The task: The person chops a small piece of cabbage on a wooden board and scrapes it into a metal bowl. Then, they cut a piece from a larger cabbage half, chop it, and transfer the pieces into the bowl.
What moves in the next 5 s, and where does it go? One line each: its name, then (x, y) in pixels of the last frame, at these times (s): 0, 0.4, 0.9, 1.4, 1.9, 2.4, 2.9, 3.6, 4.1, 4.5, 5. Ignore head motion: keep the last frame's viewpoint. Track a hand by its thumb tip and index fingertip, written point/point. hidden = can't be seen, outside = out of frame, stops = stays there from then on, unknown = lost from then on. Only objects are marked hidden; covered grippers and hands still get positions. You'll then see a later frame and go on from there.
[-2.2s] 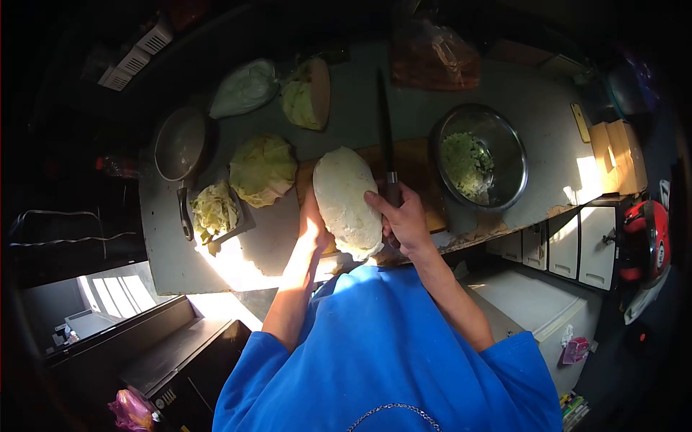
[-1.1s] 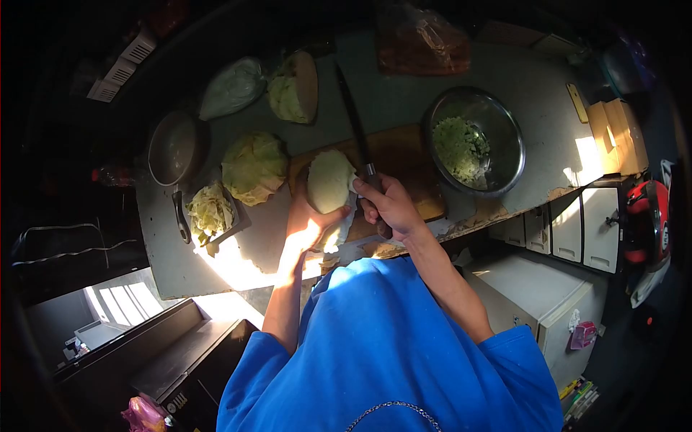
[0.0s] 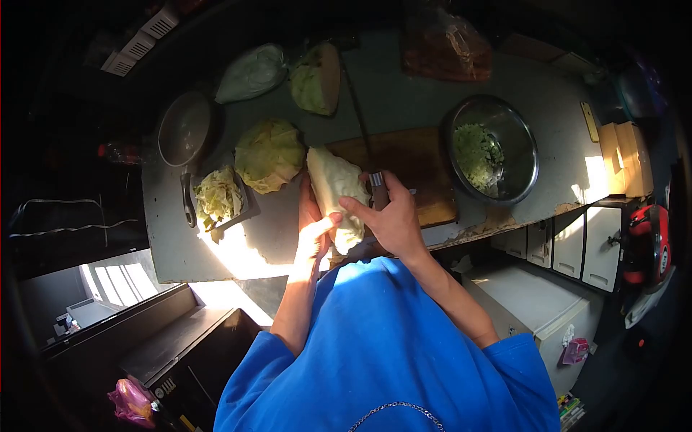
long dark kitchen knife: (368, 146) (378, 145) (373, 158) (381, 139) (309, 156) (337, 148) (326, 165) (236, 110) (252, 112) (420, 172) (430, 225)
large pale cabbage wedge: (337, 198) (328, 200) (347, 192) (357, 183) (332, 191) (342, 191) (335, 190) (264, 139) (255, 143) stops
small triangular cabbage piece: hidden hidden hidden (341, 257) (291, 236) hidden hidden (244, 196) (295, 196) (370, 192) hidden
thin white cabbage leaf strip: (388, 197) (388, 197) (388, 197) (388, 197) (388, 197) (388, 197) (388, 197) (388, 197) (388, 197) (388, 197) (426, 188)
left hand: (339, 216)/(316, 166) (310, 214)/(329, 183) (333, 211)/(333, 172) (334, 267)/(331, 252) (291, 241)/(293, 233) (309, 209)/(316, 204) (282, 206)/(290, 202) (234, 198)/(241, 191) (288, 203)/(291, 195) (367, 200)/(363, 185) (396, 204)/(405, 190)
right hand: (345, 198)/(365, 180) (357, 193)/(369, 180) (346, 208)/(358, 179) (354, 199)/(376, 165) (333, 214)/(344, 181) (339, 218)/(359, 188) (327, 222)/(353, 186) (258, 164)/(267, 123) (252, 145)/(275, 127) (425, 212)/(417, 217) (440, 257)/(432, 264)

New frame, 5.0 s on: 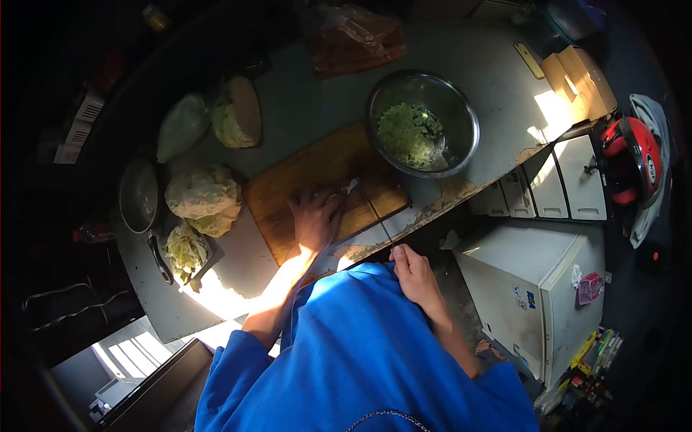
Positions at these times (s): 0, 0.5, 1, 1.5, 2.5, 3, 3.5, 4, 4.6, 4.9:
long dark kitchen knife: (378, 219) (380, 219) (377, 216) (372, 217) (370, 217) (366, 214) (366, 203) (364, 221) (355, 207) (359, 215)
thin white cabbage leaf strip: (349, 187) (353, 181) (354, 180) (349, 182) (345, 186) (342, 191) (344, 191) (339, 192) stops
left hand: (342, 209)/(345, 193) (344, 207)/(350, 184) (343, 209)/(349, 184) (342, 210)/(348, 185) (339, 210)/(343, 192) (334, 214)/(338, 194) (336, 218)/(344, 193) (336, 224)/(341, 194) stops
right hand: (397, 248)/(394, 256) (396, 248)/(396, 258) (392, 242)/(394, 250) (386, 242)/(387, 251) (384, 241)/(387, 252) (376, 240)/(381, 251) (381, 232)/(379, 254) (377, 245)/(381, 255) (371, 232)/(380, 243) (375, 241)/(382, 251)

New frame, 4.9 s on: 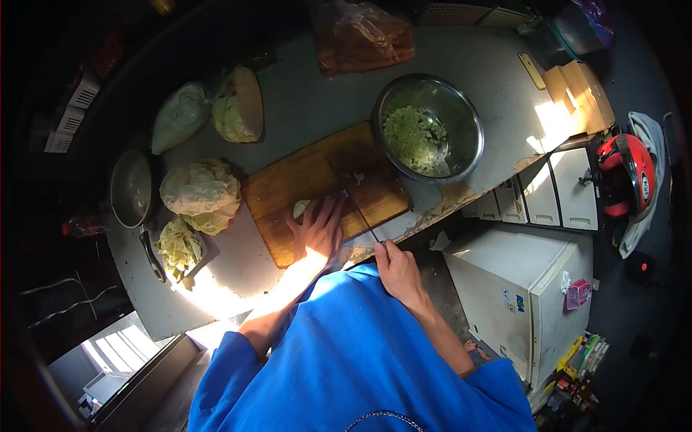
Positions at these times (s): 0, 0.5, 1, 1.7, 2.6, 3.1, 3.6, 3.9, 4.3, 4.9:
long dark kitchen knife: (362, 217) (358, 214) (359, 219) (360, 201) (361, 204) (355, 215) (356, 221) (354, 204) (356, 222) (352, 212)
thin white cabbage leaf strip: (343, 195) hidden hidden (336, 200) (320, 200) (331, 197) (340, 196) (336, 206) (338, 200) (340, 192)
left hand: (338, 227)/(342, 196) (337, 227)/(340, 201) (339, 226)/(340, 203) (335, 228)/(335, 205) (335, 231)/(333, 206) (335, 227)/(328, 206) (338, 227)/(336, 206) (337, 235)/(337, 211) (340, 226)/(335, 206) (341, 227)/(337, 205)
right hand: (377, 244)/(384, 254) (370, 241)/(380, 250) (373, 246)/(381, 256) (371, 231)/(379, 240) (372, 235)/(380, 244) (369, 245)/(379, 255) (369, 249)/(378, 256) (366, 235)/(376, 243) (370, 251)/(379, 259) (363, 238)/(373, 247)

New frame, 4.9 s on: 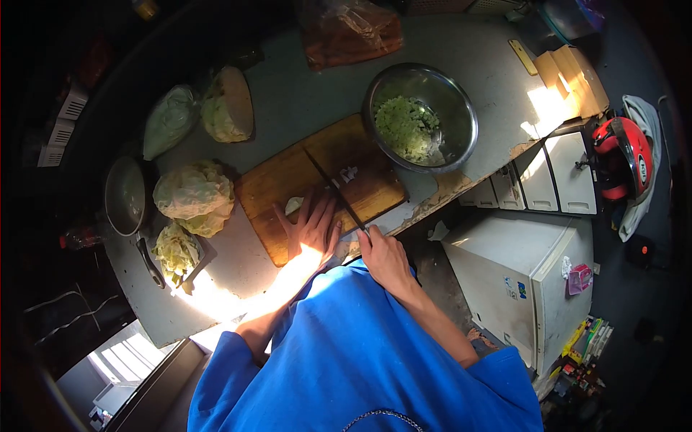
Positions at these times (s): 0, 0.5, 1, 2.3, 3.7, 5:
long dark kitchen knife: (347, 206) (348, 214) (356, 191) (345, 218) (386, 196) (379, 185)
thin white cabbage leaf strip: (334, 186) (334, 191) (331, 199) (332, 201) (343, 180) (351, 180)
left hand: (337, 222)/(331, 199) (338, 225)/(330, 203) (338, 230)/(332, 205) (344, 237)/(330, 209) (351, 196)/(331, 173) (351, 189)/(346, 177)
right hand: (360, 232)/(371, 240) (365, 242)/(375, 251) (366, 221)/(374, 229) (361, 245)/(370, 254) (402, 219)/(406, 232) (410, 199)/(413, 208)

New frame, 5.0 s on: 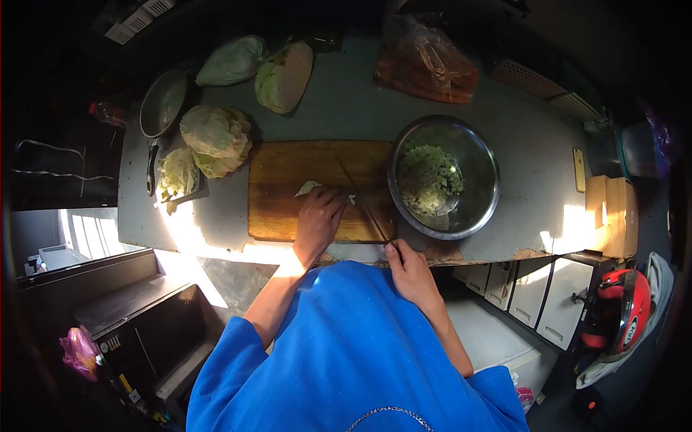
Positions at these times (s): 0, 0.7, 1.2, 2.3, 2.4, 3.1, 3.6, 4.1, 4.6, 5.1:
long dark kitchen knife: (372, 217) (366, 230) (363, 222) (355, 227) (352, 218) (347, 220) (347, 227) (352, 218) (345, 225) (345, 225)
thin white cabbage leaf strip: (350, 199) (353, 200) (347, 204) (335, 207) (334, 208) (331, 211) (331, 210) (330, 206) (329, 204) (335, 201)
left hand: (346, 206)/(348, 193) (347, 206)/(346, 201) (345, 210)/(343, 198) (338, 209)/(329, 189) (338, 209)/(328, 190) (333, 213)/(324, 197) (329, 210)/(323, 196) (328, 216)/(320, 199) (329, 209)/(322, 189) (330, 205)/(327, 184)
right hand: (391, 245)/(391, 254) (379, 260)/(383, 264) (378, 257)/(379, 261) (368, 257)/(374, 263) (365, 251)/(370, 256) (361, 252)/(367, 257) (363, 260)/(367, 266) (364, 247)/(365, 251) (354, 254)/(359, 261) (351, 259)/(353, 266)

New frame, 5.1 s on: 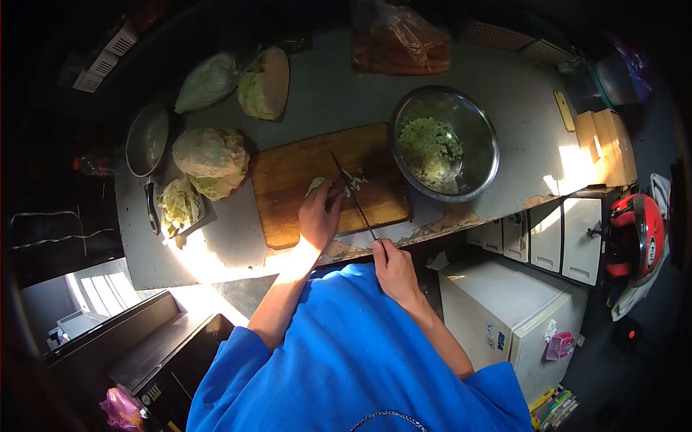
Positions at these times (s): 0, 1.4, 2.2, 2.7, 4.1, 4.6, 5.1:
long dark kitchen knife: (361, 212) (350, 210) (350, 214) (352, 212) (348, 214) (342, 215) (365, 214)
left hand: (342, 196)/(335, 176) (337, 201)/(329, 178) (334, 201)/(324, 179) (330, 199)/(324, 181) (330, 203)/(320, 180) (316, 191)/(312, 175) (320, 212)/(317, 198)
right hand: (376, 243)/(379, 249) (360, 242)/(366, 250) (362, 244)/(367, 252) (363, 245)/(365, 252) (357, 247)/(360, 256) (354, 246)/(358, 253) (374, 248)/(374, 257)

